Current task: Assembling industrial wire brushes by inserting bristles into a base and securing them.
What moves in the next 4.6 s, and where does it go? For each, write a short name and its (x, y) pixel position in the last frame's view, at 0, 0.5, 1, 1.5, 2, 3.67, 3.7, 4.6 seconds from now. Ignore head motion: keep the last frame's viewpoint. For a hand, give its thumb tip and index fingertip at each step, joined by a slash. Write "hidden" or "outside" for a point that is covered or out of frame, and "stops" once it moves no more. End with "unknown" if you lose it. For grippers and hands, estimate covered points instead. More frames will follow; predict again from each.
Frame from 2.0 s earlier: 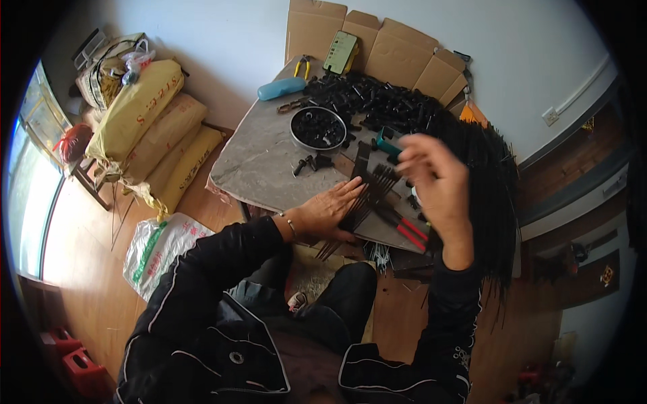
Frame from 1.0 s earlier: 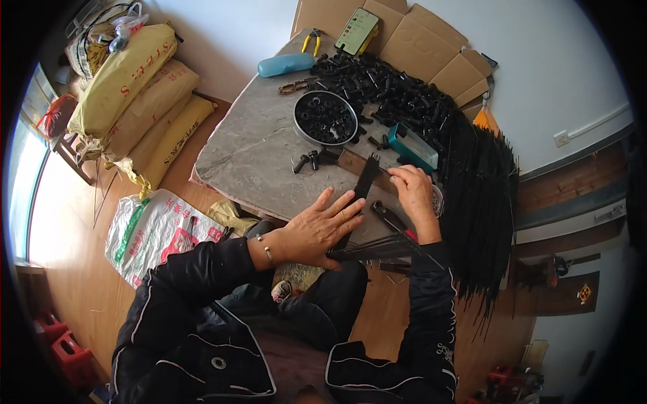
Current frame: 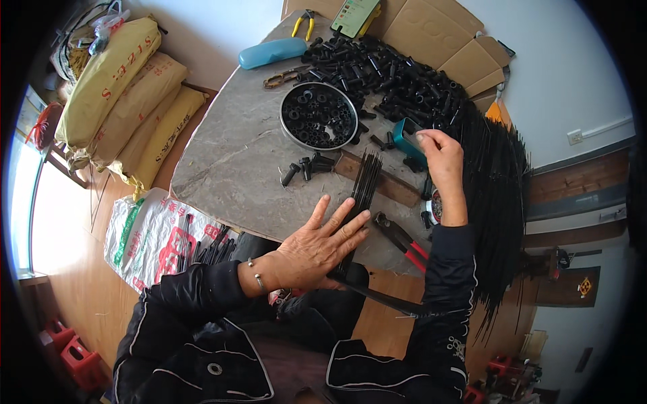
thin metal wire: (414, 134) (402, 155) (389, 176) (391, 176) (389, 175) (387, 175) (387, 175) (387, 167)
right hand: (422, 138)/(421, 135) (426, 143)/(429, 142) (405, 178)/(404, 173) (404, 180)/(400, 172) (403, 179)/(400, 172) (395, 174)/(395, 172) (395, 174)/(395, 172) (395, 169)/(395, 167)

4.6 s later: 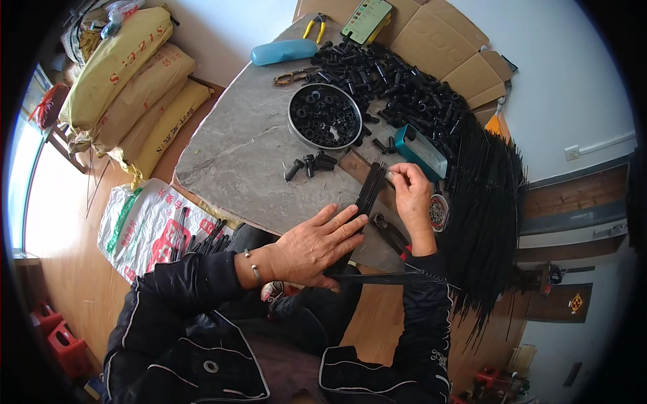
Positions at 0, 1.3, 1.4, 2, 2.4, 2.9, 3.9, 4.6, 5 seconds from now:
right hand: (394, 173)/(394, 170) (399, 177)/(386, 157) (398, 179)/(384, 161) (400, 181)/(396, 171) (406, 179)/(403, 175) (401, 179)/(398, 175) (399, 184)/(387, 166) (400, 179)/(389, 168) (401, 179)/(393, 169)

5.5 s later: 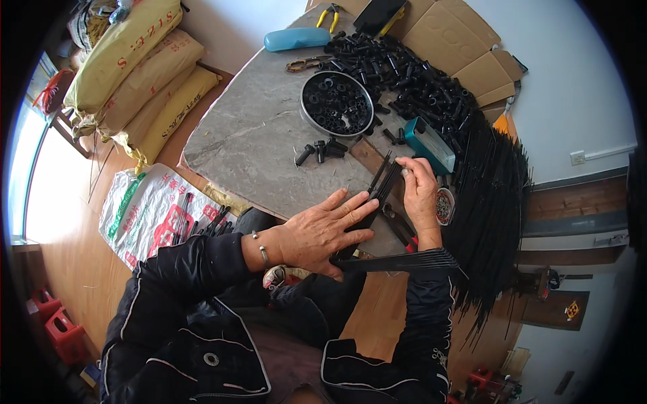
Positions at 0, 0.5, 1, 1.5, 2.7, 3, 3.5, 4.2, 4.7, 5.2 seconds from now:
thin metal wire: hidden hidden (402, 172) (423, 144) (399, 169) stops
right hand: (409, 170)/(403, 160) (408, 167)/(401, 160) (411, 174)/(412, 168) (431, 142)/(432, 141) (408, 174)/(406, 169) stops

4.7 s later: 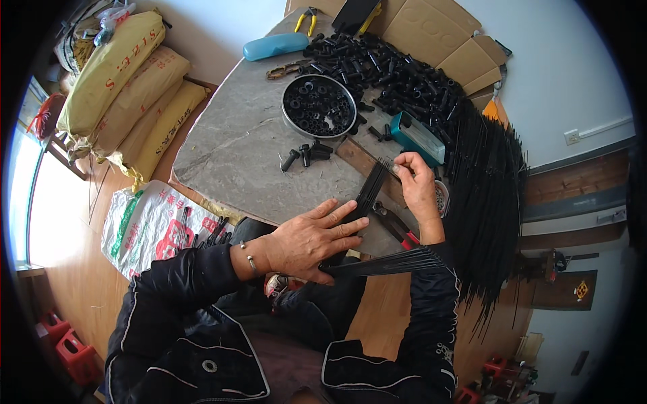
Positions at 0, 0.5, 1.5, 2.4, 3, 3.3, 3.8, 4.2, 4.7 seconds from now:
bundle of black metal ribs: (360, 210) hidden hidden (275, 236) (254, 325) (327, 249) (297, 255) (322, 304) (316, 327)
right hand: (397, 166)/(398, 162) (396, 168)/(399, 163) (405, 172)/(404, 166) (298, 333)/(279, 322) (304, 330)/(296, 319) (320, 346)/(302, 326) (270, 307)/(264, 301) (305, 311)/(302, 305) (416, 348)/(414, 316)

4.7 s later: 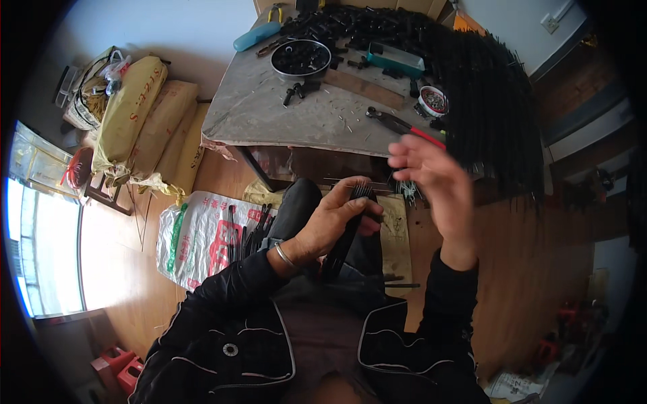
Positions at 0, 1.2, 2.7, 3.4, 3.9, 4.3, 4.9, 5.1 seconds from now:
bundle of black metal ribs: (346, 234) (349, 230) (357, 217) (345, 230) (350, 234) (341, 228) (323, 241) (325, 242)
thin metal wire: hidden hidden hidden hidden hidden (360, 183) (337, 183) (339, 182)
black plastic tubular base: hidden hidden hidden hidden (365, 43) (309, 140) (291, 164) (293, 163)
left hand: (363, 198)/(371, 188) (349, 162)/(356, 150) (351, 65)/(348, 57) (344, 59)/(344, 55) (358, 53)/(360, 49) (334, 153)/(337, 145) (313, 166)/(314, 159) (317, 165)/(318, 159)
right hand: (428, 187)/(408, 151) (344, 217)/(335, 207) (356, 209)/(346, 205) (348, 206)/(344, 202) (353, 209)/(346, 205) (343, 201)/(333, 207) (324, 208)/(313, 213) (327, 209)/(317, 211)

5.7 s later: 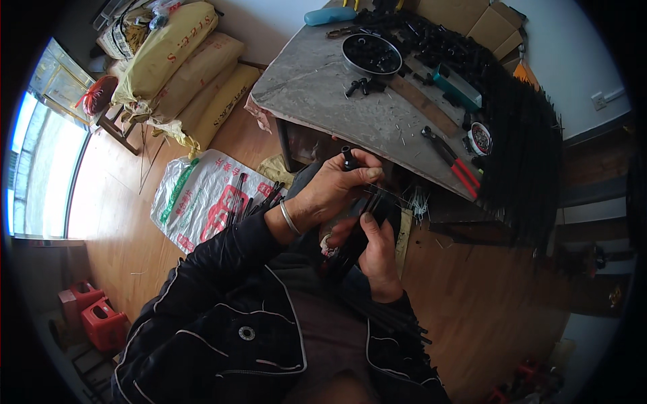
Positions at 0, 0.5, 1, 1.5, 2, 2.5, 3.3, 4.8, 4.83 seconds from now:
black plastic tubular base: (349, 159) (350, 159) (349, 158) (341, 178) (337, 172) (336, 181) (340, 185) (382, 157) (382, 157)
left hand: (373, 170)/(374, 164) (376, 173)/(377, 167) (376, 173)/(376, 170) (363, 191)/(367, 183) (363, 190)/(365, 182) (362, 193)/(364, 182) (361, 192)/(363, 191) (384, 164)/(398, 157) (384, 164)/(398, 158)
right hand: (366, 213)/(349, 215) (370, 211)/(350, 214) (366, 210)/(362, 205) (366, 210)/(361, 203) (352, 215)/(350, 213) (351, 213)/(343, 220) (357, 208)/(368, 188) (363, 203)/(361, 199) (363, 203)/(361, 198)

